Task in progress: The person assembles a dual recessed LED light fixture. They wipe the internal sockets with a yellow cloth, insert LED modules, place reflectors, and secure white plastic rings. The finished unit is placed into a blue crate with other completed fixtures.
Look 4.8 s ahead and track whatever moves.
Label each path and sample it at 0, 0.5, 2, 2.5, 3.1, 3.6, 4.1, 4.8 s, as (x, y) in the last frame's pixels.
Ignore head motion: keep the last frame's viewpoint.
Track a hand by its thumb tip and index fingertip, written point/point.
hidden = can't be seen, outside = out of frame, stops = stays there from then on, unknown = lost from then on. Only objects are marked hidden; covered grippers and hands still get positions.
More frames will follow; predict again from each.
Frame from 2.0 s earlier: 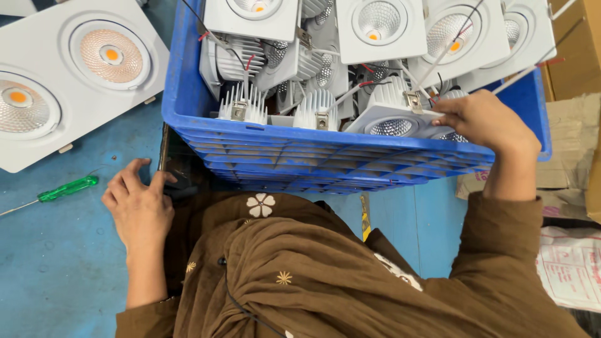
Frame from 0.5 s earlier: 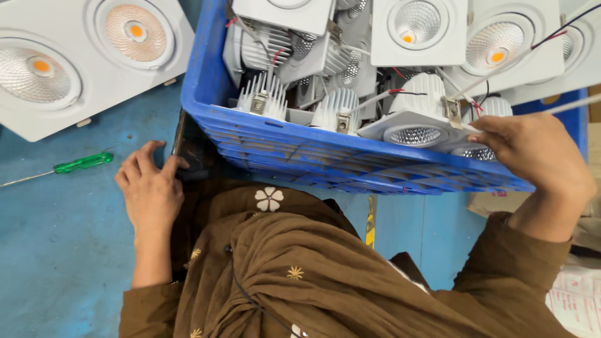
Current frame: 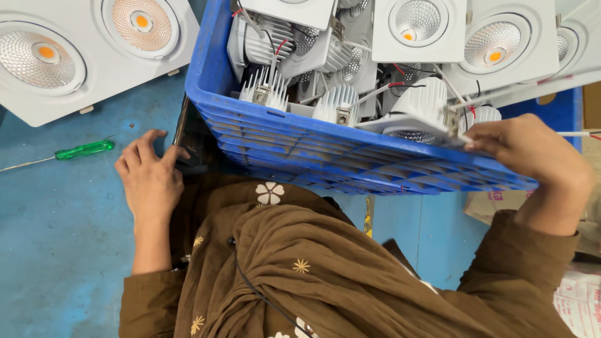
white dual LED light fixture: (446, 128) (462, 137) (437, 113) (441, 110) (466, 132) (461, 126) (459, 117) (464, 108)
right hand: (483, 147)/(469, 134) (494, 162)/(479, 154) (444, 143)/(453, 135) (438, 143)/(453, 136) (468, 130)/(476, 130) (462, 152)/(474, 150) (470, 139)/(474, 136) (458, 106)/(462, 112)

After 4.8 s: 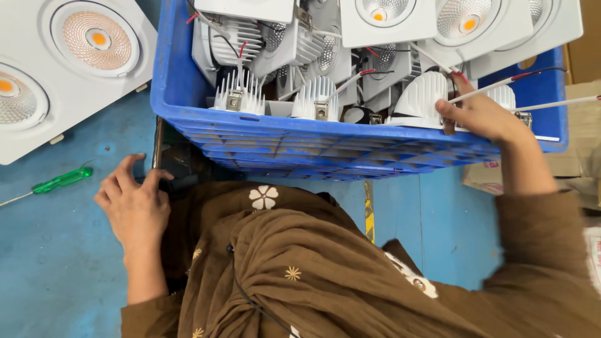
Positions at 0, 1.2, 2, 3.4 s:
white dual LED light fixture: (449, 111) (455, 121) stops
right hand: (443, 109)/(448, 113) (433, 86)/(435, 86) (458, 49)/(465, 45) (439, 79)/(438, 70)

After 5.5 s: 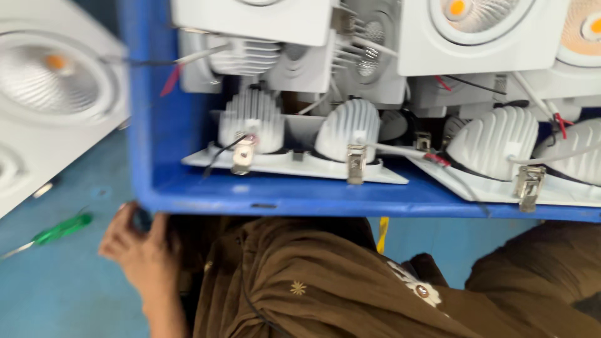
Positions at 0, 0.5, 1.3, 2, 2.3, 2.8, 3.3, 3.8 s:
white dual LED light fixture: (577, 45) hidden hidden (490, 303) (490, 303) (490, 303) (490, 303) hidden
white dual LED light fixture: (23, 117) (23, 117) (90, 149) (209, 141) (284, 136) (333, 164) (331, 172) (258, 331)
left hand: (167, 229)/(167, 215) (169, 238)/(177, 225) (173, 295)/(155, 288) (172, 294)/(150, 283) (164, 292)/(143, 281) (166, 294)/(145, 283) (167, 299)/(148, 288) outside/(120, 334)
right hand: (555, 115)/(562, 110) (463, 99)/(465, 94) (70, 108)/(30, 39) unknown

